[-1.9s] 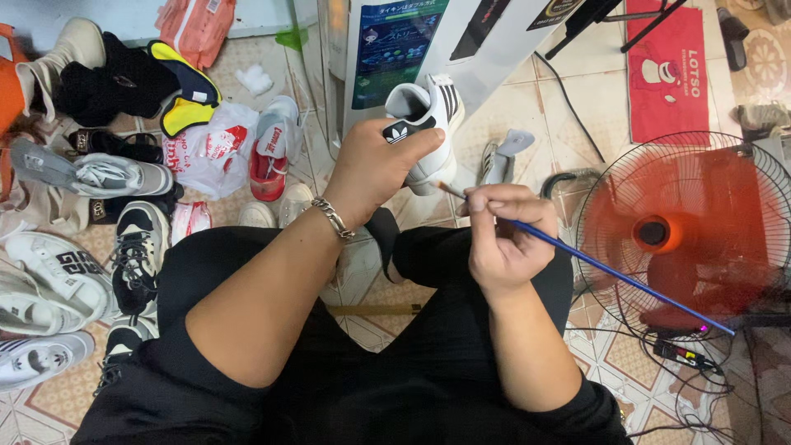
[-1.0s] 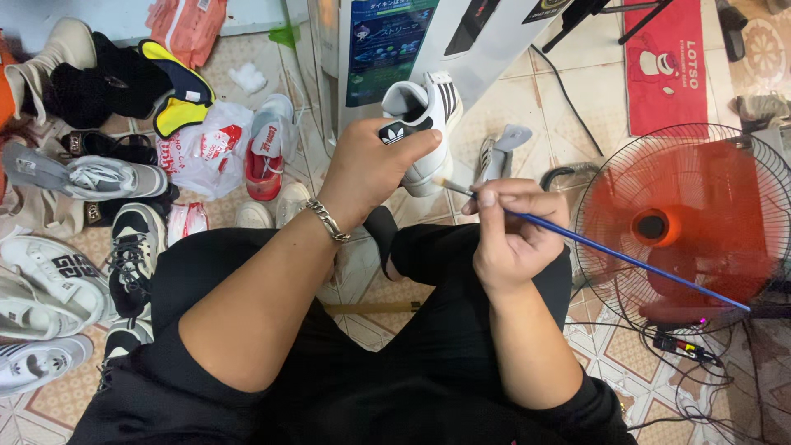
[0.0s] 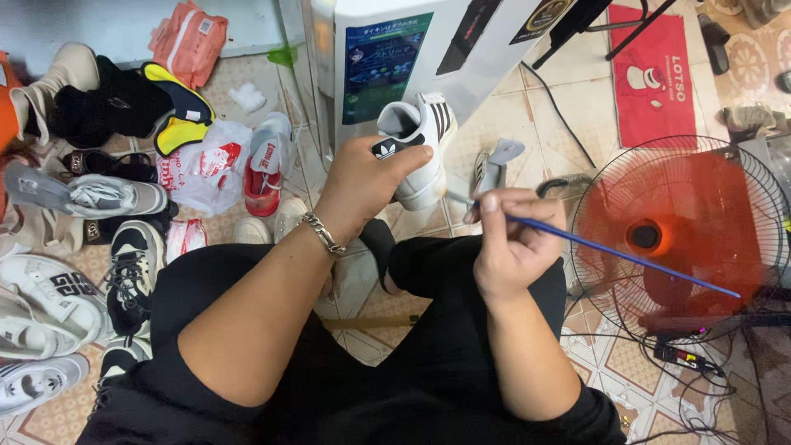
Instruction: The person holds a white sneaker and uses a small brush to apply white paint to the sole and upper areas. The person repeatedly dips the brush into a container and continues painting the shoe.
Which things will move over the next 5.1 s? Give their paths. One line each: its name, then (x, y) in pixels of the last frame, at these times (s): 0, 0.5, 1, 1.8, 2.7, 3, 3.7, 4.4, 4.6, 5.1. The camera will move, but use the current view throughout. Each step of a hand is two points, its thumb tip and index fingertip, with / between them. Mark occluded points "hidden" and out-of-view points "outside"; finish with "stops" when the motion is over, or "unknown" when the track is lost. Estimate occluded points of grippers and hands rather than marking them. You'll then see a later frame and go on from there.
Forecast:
long blue paintbrush: (587, 242) (590, 244) (589, 257) (584, 258) (588, 235) (589, 235) (590, 233) (594, 250) (591, 250) (581, 245)
right hand: (488, 195)/(506, 208) (490, 192)/(504, 205) (476, 206)/(495, 223) (480, 198)/(493, 216) (498, 190)/(514, 203) (495, 192)/(513, 205) (500, 191)/(517, 205) (497, 201)/(514, 216) (490, 199)/(505, 214) (485, 202)/(503, 216)

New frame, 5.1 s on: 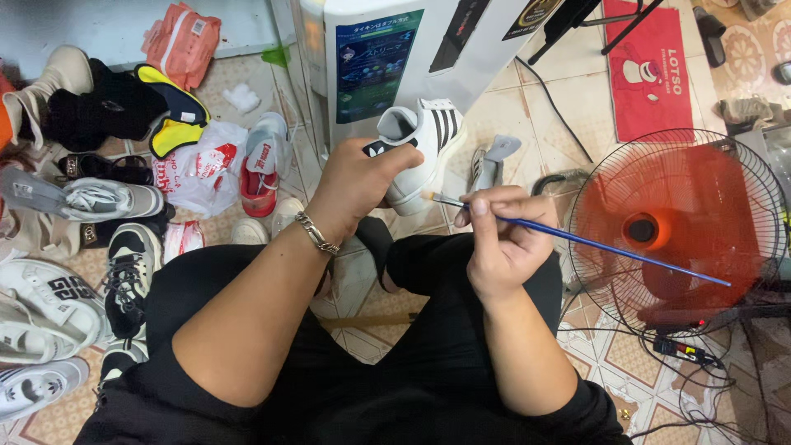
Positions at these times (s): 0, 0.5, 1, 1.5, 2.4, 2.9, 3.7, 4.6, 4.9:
long blue paintbrush: (575, 239) (587, 244) (580, 256) (579, 259) (587, 232) (588, 226) (589, 225) (590, 229) (597, 229)
right hand: (479, 197)/(497, 211) (486, 192)/(500, 207) (465, 200)/(482, 218) (469, 206)/(487, 223) (491, 194)/(509, 208) (493, 186)/(509, 198) (498, 187)/(516, 200) (495, 187)/(513, 200) (507, 186)/(525, 200)

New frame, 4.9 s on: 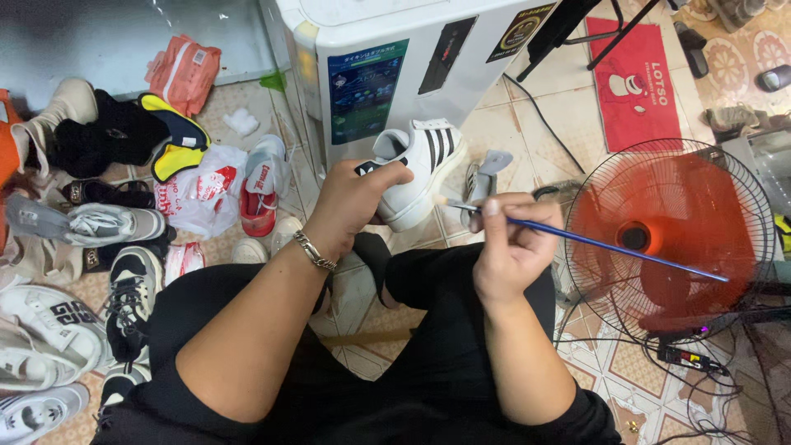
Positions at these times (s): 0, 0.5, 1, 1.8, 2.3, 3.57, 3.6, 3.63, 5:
white sneaker with black stripes: (415, 172) (415, 174) (388, 188) (405, 195) (421, 186) (418, 167) (418, 168) (417, 167) (401, 167)
long blue paintbrush: (580, 239) (683, 86) outside outside (647, 122) (599, 230) (601, 230) (606, 233) (608, 273)
left hand: (411, 172)/(399, 184) (425, 174)/(412, 188) (414, 188)/(400, 192) (419, 193)/(387, 211) (424, 161)/(414, 179) (421, 159)/(414, 163) (421, 159)/(414, 164) (420, 157)/(413, 162) (407, 148)/(399, 157)
right hand: (493, 200)/(510, 213) (618, 44)/(670, 31) outside outside (604, 95)/(611, 99) (489, 205)/(511, 221) (490, 203)/(511, 219) (493, 204)/(513, 220) (470, 216)/(491, 242)

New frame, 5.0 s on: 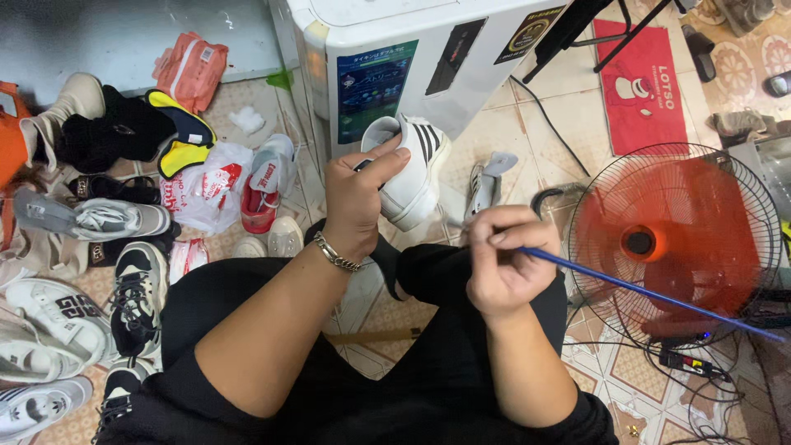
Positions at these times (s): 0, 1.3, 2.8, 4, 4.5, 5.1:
white sneaker with black stripes: (408, 169) (432, 164) (437, 164) (445, 168) stops
long blue paintbrush: (612, 279) (606, 238) (611, 246) (612, 235) (615, 244) (620, 244)
left hand: (414, 151)/(406, 159) (419, 163)/(408, 177) (417, 170)/(408, 178) (416, 180)/(404, 189) (417, 178)/(397, 193) (416, 179)/(392, 198)
right hand: (475, 219)/(496, 246) (507, 207)/(527, 222) (517, 211)/(536, 229) (521, 201)/(539, 218) (522, 212)/(541, 229) (522, 204)/(541, 223)

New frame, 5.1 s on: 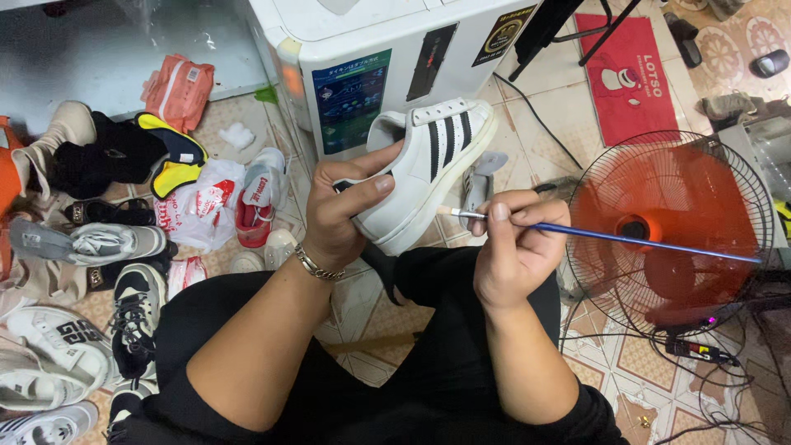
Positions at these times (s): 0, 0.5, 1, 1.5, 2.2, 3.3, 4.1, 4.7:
long blue paintbrush: (598, 236) (589, 237) (584, 241) (589, 238) (583, 239) (587, 246) stops
left hand: (393, 184)/(372, 204) (396, 182)/(381, 201) (400, 182)/(382, 200) (398, 181)/(377, 201) (400, 181)/(385, 194) (403, 185)/(383, 200) (408, 188)/(388, 204) (408, 190)/(388, 205)
right hand: (501, 202)/(520, 220) (491, 213)/(513, 228) (482, 220)/(505, 235) (490, 208)/(512, 223) (488, 218)/(510, 230) (483, 214)/(505, 230) (480, 218)/(504, 234) (480, 221)/(504, 236)

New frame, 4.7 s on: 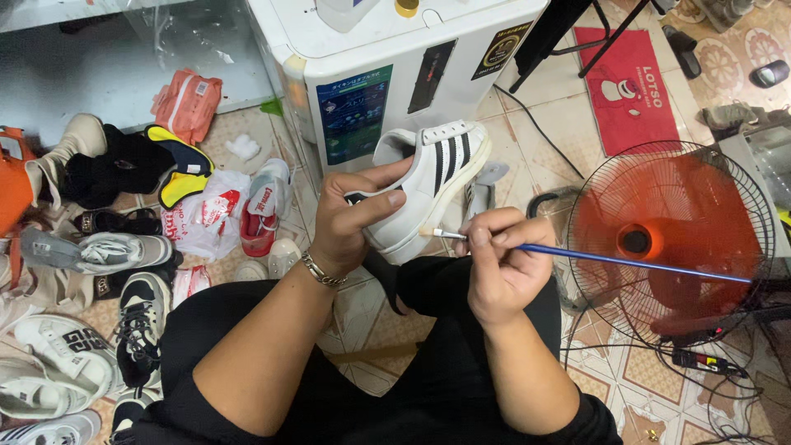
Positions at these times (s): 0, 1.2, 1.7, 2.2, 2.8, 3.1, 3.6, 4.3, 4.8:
long blue paintbrush: (585, 256) (591, 252) (589, 250) (591, 247) (590, 248) (587, 250) (590, 240) (591, 238) (601, 250)
right hand: (479, 229)/(503, 244) (483, 219)/(505, 236) (479, 223)/(503, 238) (485, 216)/(506, 230) (478, 223)/(503, 238) (478, 226)/(502, 241) (488, 209)/(509, 225) (493, 206)/(511, 223) (494, 220)/(516, 236)

